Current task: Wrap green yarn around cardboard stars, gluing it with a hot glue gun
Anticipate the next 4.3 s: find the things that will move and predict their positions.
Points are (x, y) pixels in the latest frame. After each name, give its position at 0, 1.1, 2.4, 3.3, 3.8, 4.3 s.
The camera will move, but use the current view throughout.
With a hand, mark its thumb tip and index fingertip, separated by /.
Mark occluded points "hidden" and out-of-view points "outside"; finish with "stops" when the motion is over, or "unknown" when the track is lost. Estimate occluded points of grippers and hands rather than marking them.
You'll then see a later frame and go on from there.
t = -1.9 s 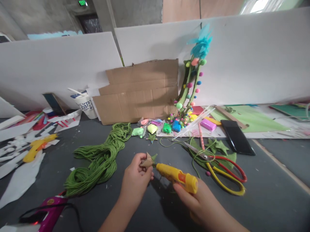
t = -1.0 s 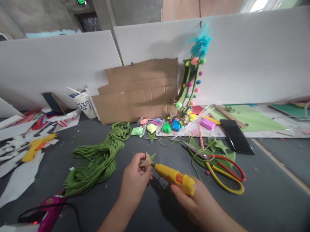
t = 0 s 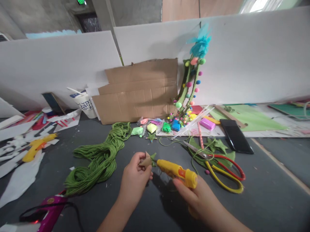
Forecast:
yellow hot glue gun: (179, 173) (162, 204) stops
cardboard star partly wrapped in green yarn: (149, 160) (152, 164) (156, 170) (158, 169) stops
green yarn strand: (192, 162) (162, 171) hidden hidden (164, 173) (166, 172)
left hand: (151, 165)/(148, 158) (158, 170)/(152, 161) (163, 176)/(155, 164) (162, 176)/(156, 176) (161, 176)/(157, 177) (160, 176)/(159, 179)
right hand: (175, 180)/(174, 187) (168, 175)/(162, 179) (166, 170)/(168, 177) (168, 175)/(165, 176) (166, 173)/(167, 175) (166, 173)/(167, 174)

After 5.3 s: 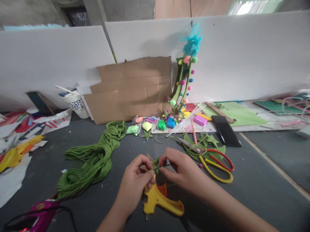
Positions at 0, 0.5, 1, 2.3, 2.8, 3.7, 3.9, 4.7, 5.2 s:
cardboard star partly wrapped in green yarn: (153, 164) (153, 163) (148, 160) (152, 161) (154, 166) (152, 162) (151, 161) (147, 160) (149, 164)
green yarn strand: (164, 166) (162, 163) (188, 165) (159, 166) (172, 184) (170, 185) (169, 186) (186, 164) (170, 185)
left hand: (155, 171)/(150, 171) (152, 171)/(146, 170) (149, 167)/(143, 166) (154, 168)/(148, 169) (159, 171)/(153, 160) (155, 164)/(152, 167) (154, 164)/(151, 166) (150, 163)/(146, 163) (153, 164)/(149, 167)
right hand: (165, 168)/(162, 168) (161, 165)/(161, 169) (157, 171)/(155, 176) (160, 165)/(159, 169) (158, 163)/(162, 168) (158, 166)/(155, 170) (159, 166)/(155, 171) (158, 170)/(153, 175) (160, 167)/(158, 173)

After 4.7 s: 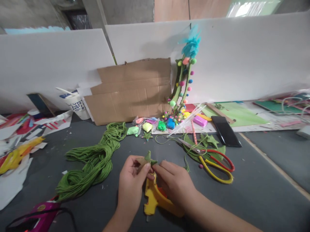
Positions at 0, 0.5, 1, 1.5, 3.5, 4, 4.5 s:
cardboard star partly wrapped in green yarn: (147, 161) (150, 165) (154, 166) (156, 168) (180, 211) (181, 209) (158, 191)
green yarn strand: (186, 164) (171, 186) (173, 185) (173, 185) hidden hidden (192, 162)
left hand: (151, 163)/(147, 164) (154, 165)/(149, 168) (159, 171)/(155, 170) (158, 172)/(153, 170) unknown
right hand: (158, 171)/(153, 176) (160, 168)/(159, 173) (163, 164)/(164, 169) (159, 169)/(162, 170) (182, 207)/(179, 205) (179, 199)/(180, 199) (158, 185)/(161, 188)

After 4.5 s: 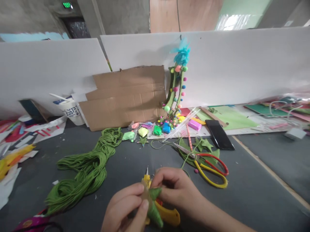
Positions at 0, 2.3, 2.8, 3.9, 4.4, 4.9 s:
cardboard star partly wrapped in green yarn: (151, 200) (152, 201) (146, 175) (151, 190) (142, 200) (144, 198)
green yarn strand: (184, 168) (188, 173) (187, 175) (190, 173) (184, 174) (185, 174)
left hand: (133, 199)/(142, 201) (136, 202)/(148, 206) (148, 180)/(148, 178) (154, 196)/(151, 193) (149, 181)/(153, 177) (145, 189)/(154, 163)
right hand: (151, 193)/(154, 196) (149, 197)/(152, 197) (155, 186)/(152, 193) (152, 186)/(158, 187) (148, 191)/(149, 197) (150, 189)/(149, 181)

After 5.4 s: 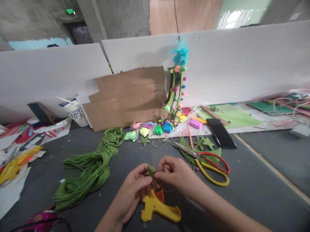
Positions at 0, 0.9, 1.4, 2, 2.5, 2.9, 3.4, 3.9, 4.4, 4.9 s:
cardboard star partly wrapped in green yarn: (153, 177) (154, 181) (150, 174) (148, 173) (154, 191) (160, 194) (158, 189) (141, 167) (147, 176) (155, 193)
green yarn strand: (170, 190) (174, 190) (170, 188) (172, 193) (182, 197) (183, 194) (182, 194) (180, 190) (170, 196) (175, 169)
left hand: (153, 179)/(156, 174) (155, 180)/(155, 179) (152, 175)/(149, 172) (149, 171)/(148, 172) (158, 191)/(157, 192) (162, 194)/(160, 195) (158, 187)/(158, 185) (143, 165)/(141, 166) (151, 177)/(148, 179) (162, 198)/(161, 199)
right hand: (158, 178)/(161, 176) (163, 176)/(161, 180) (154, 173)/(155, 173) (154, 173)/(157, 175) (171, 175)/(172, 179) (172, 173)/(172, 176) (166, 189)/(164, 192) (169, 162)/(159, 155) (166, 187)/(164, 191) (163, 194)/(162, 200)

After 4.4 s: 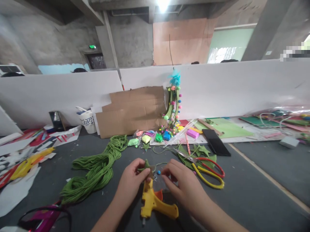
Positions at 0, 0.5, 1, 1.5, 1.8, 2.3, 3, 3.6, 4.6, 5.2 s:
yellow hot glue gun: (154, 201) (154, 201) (154, 201) (154, 201) (154, 201) (149, 199) (177, 176) (178, 191) (177, 193) (177, 194)
cardboard star partly wrapped in green yarn: (148, 169) (154, 184) (156, 184) (157, 187) (156, 184) (139, 167) (145, 168) (151, 176) stops
green yarn strand: (167, 189) (172, 167) (166, 166) (171, 165) (171, 164) (168, 165) stops
left hand: (152, 169)/(149, 171) (160, 188)/(159, 190) (160, 185)/(158, 187) (162, 189)/(161, 190) (160, 187)/(158, 183) (141, 167)/(138, 163) (148, 169)/(147, 166) (153, 178)/(151, 168) (154, 180)/(149, 175) (153, 181)/(149, 177)
right hand: (164, 179)/(162, 182) (161, 186)/(160, 193) (166, 181)/(162, 182) (165, 188)/(163, 187) (165, 182)/(165, 181) (161, 209)/(153, 200) (173, 188)/(171, 187) (174, 195)/(177, 203) (173, 198)/(178, 205) (174, 199)/(178, 207)

